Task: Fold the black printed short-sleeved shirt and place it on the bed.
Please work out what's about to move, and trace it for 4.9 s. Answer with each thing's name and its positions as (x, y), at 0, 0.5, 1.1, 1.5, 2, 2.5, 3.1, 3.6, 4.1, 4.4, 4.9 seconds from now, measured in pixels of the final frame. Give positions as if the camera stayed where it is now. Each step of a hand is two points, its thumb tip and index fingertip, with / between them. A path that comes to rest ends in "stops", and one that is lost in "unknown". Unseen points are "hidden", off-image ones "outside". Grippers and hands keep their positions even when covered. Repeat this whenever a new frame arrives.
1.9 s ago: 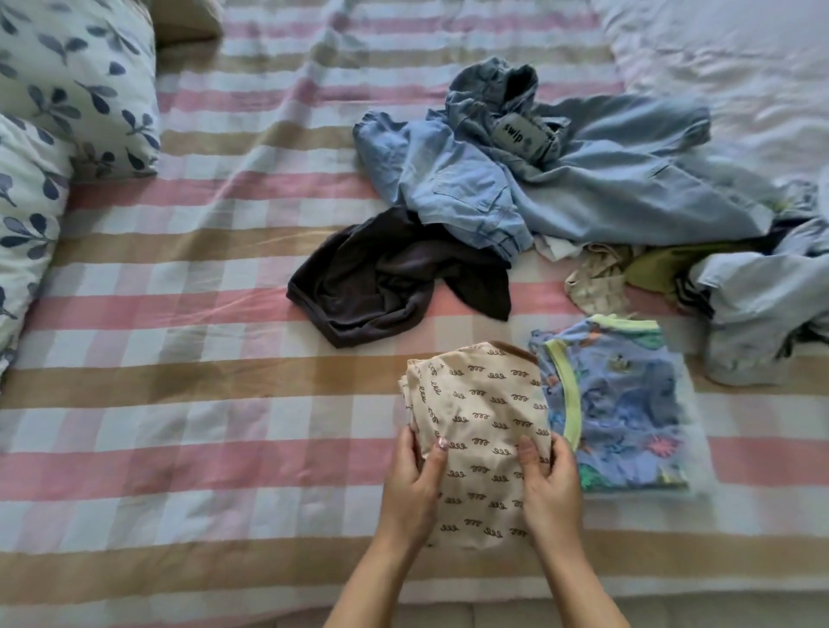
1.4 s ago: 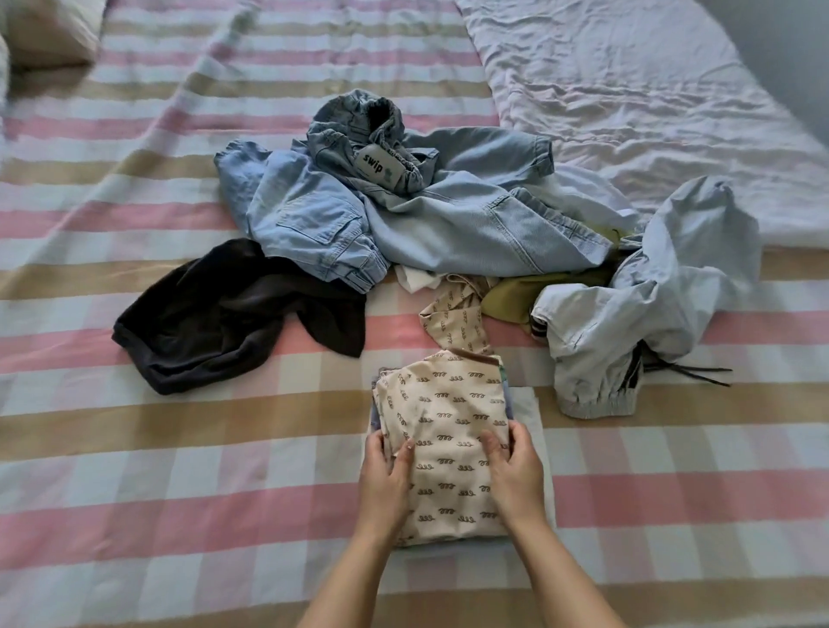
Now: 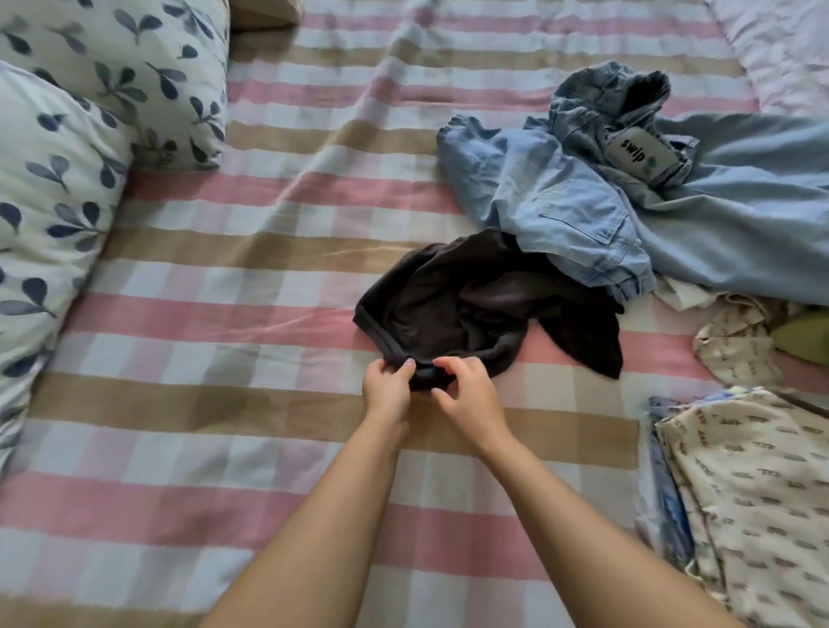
black printed short-sleeved shirt: (479, 304) (487, 351) outside outside outside hidden outside (419, 500) (416, 484) (416, 490) (422, 482)
left hand: (410, 366)/(407, 363) (387, 450)/(399, 403) outside unknown
right hand: (435, 390)/(434, 360) (449, 435)/(450, 435) unknown

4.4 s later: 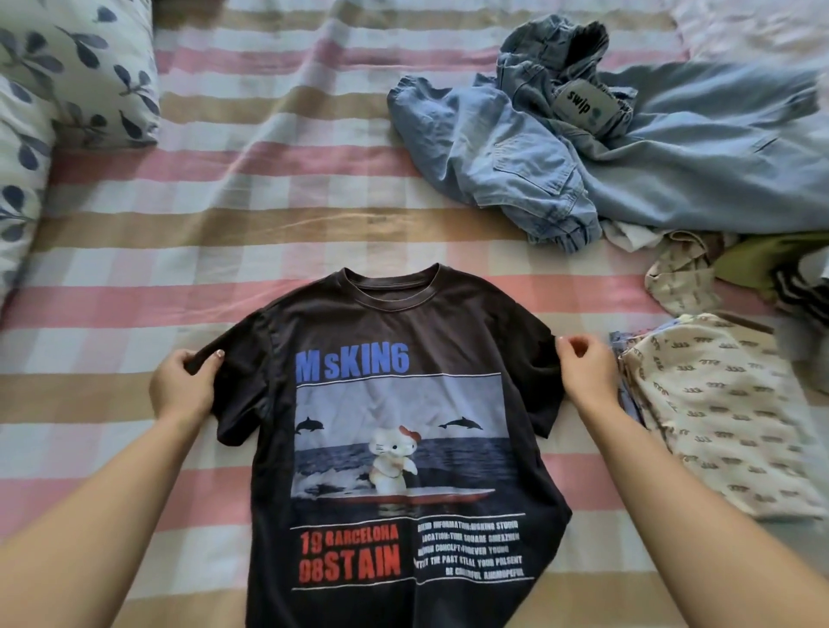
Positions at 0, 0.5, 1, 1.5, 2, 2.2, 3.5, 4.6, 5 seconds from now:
black printed short-sleeved shirt: (399, 447) (405, 437) (434, 428) (407, 445) (406, 461) (410, 465) (415, 461) (382, 445) (378, 437)
left hand: (216, 353)/(206, 367) (476, 315)/(481, 306) (547, 297)/(533, 295) (510, 441)/(515, 427) (496, 520)/(509, 499) (500, 525)/(512, 499) (278, 539)/(284, 513) (212, 352)/(198, 361) (189, 338)/(185, 347)
right hand: (558, 338)/(557, 345) (554, 357)/(573, 363) (605, 331)/(613, 334) (568, 488)/(565, 460) (548, 587)/(532, 550) (543, 584)/(558, 595) (343, 533)/(334, 530) (321, 295)/(336, 273) (328, 281)/(333, 267)

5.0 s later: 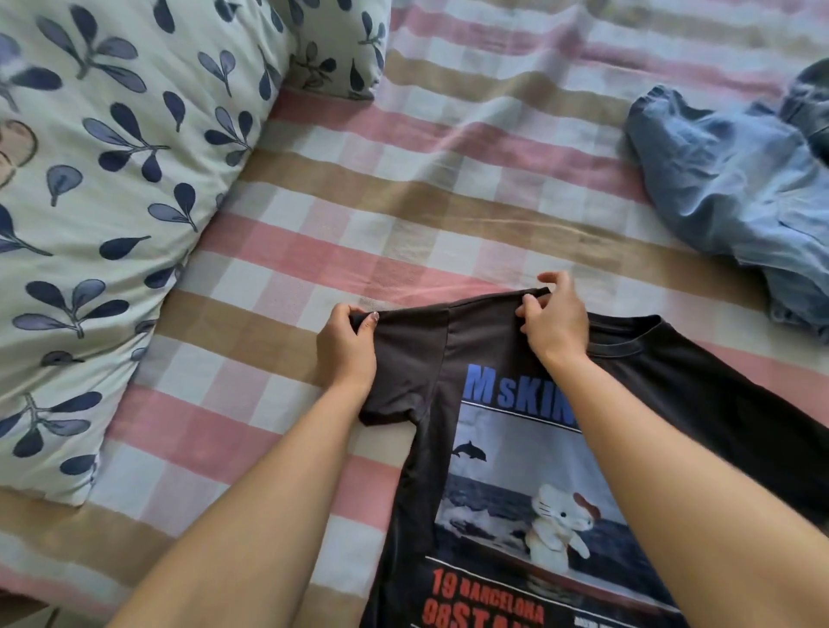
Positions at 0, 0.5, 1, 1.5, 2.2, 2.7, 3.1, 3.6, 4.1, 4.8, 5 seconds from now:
black printed short-sleeved shirt: (557, 492) (591, 503) (580, 504) (582, 520) (590, 486) (647, 508) (595, 505) (563, 507) (563, 507) (566, 510) (572, 483)
left hand: (369, 310)/(361, 318) (473, 364)/(474, 361) (473, 392)/(466, 333) (587, 418)/(588, 377) (809, 450)/(818, 410) outside (677, 385)/(707, 382) (702, 455)/(713, 404) outside/(474, 625) outside/(392, 625) (395, 547)/(405, 538)
right hand: (525, 293)/(533, 279) (461, 333)/(456, 346) (479, 385)/(481, 339) (640, 417)/(643, 384) (810, 530)/outside outside (731, 500)/(728, 478) (671, 536)/(737, 501) outside outside outside

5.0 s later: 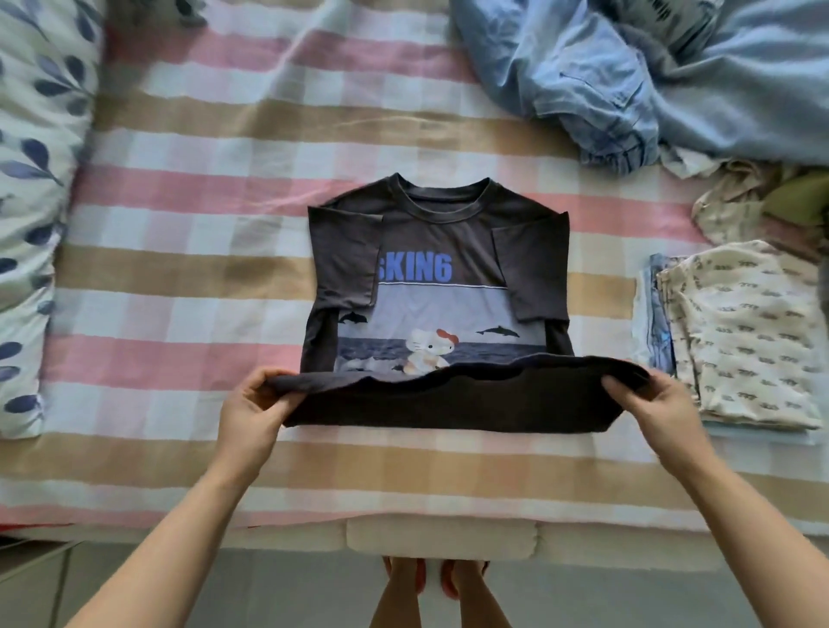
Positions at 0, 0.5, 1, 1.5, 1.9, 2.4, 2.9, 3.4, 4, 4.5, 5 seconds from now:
black printed short-sleeved shirt: (440, 324) (442, 284) (442, 279) (441, 274) (429, 278) (425, 266) (429, 251) (376, 272) (377, 269) (522, 311) (763, 338)
left hand: (300, 392)/(300, 379) (305, 210)/(305, 237) (300, 236)/(298, 252) (313, 307)/(299, 311) (524, 255)/(525, 253) (563, 227)/(550, 208) (444, 182)/(453, 177) (321, 209)/(321, 206) (348, 244)/(340, 246) (479, 273)/(482, 245) (729, 309)/(717, 280)
right hand: (603, 379)/(599, 370) (572, 224)/(570, 216) (577, 230)/(580, 241) (574, 315)/(575, 318) (578, 329)/(580, 327) (567, 335)/(576, 330) (444, 307)/(445, 289) (317, 327)/(301, 316) (417, 243)/(429, 248) (596, 283)/(588, 271) outside

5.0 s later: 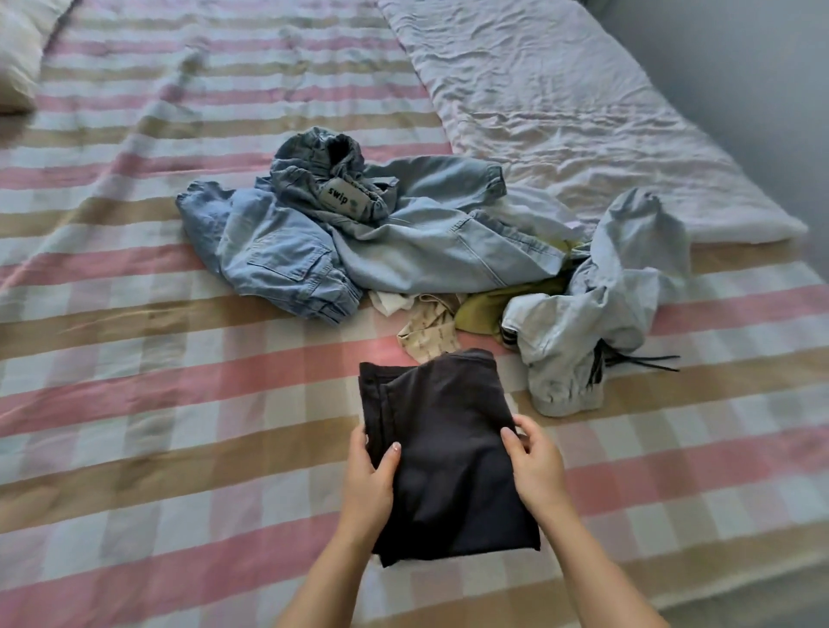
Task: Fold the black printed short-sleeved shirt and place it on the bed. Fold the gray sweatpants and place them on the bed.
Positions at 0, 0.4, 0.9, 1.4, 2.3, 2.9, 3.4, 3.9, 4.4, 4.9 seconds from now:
black printed short-sleeved shirt: (447, 457) (432, 448) stops
gray sweatpants with black stripes: (606, 307) (606, 307) (606, 307) (586, 297) (539, 123) outside outside outside hidden hidden
left hand: (397, 444)/(387, 417) (454, 445)/(457, 402) (477, 419)/(475, 386) (560, 398)/(575, 380) unknown
right hand: (502, 428)/(495, 419) (459, 440)/(457, 399) (493, 419)/(485, 394) (582, 400)/(571, 395) unknown

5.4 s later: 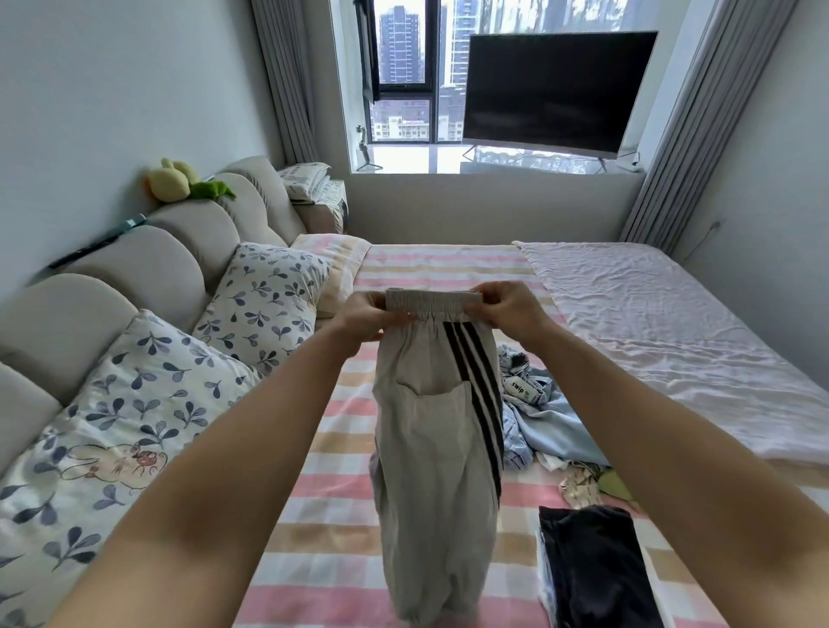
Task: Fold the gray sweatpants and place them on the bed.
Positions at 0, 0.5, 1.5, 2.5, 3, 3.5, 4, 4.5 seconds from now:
gray sweatpants with black stripes: (438, 453) (419, 319) (413, 546) (417, 560) (417, 560) (417, 560) (415, 520) (415, 512)
left hand: (412, 318)/(410, 310) (394, 247)/(392, 243) outside outside/(402, 618) (413, 586)/(415, 564) (411, 521)/(404, 483) (398, 438)/(398, 441) (398, 424)/(406, 434)
right hand: (469, 308)/(466, 304) (459, 240)/(455, 237) outside outside/(454, 619) (437, 594)/(432, 573) (426, 492)/(430, 472) (426, 444)/(435, 442) (428, 427)/(429, 424)

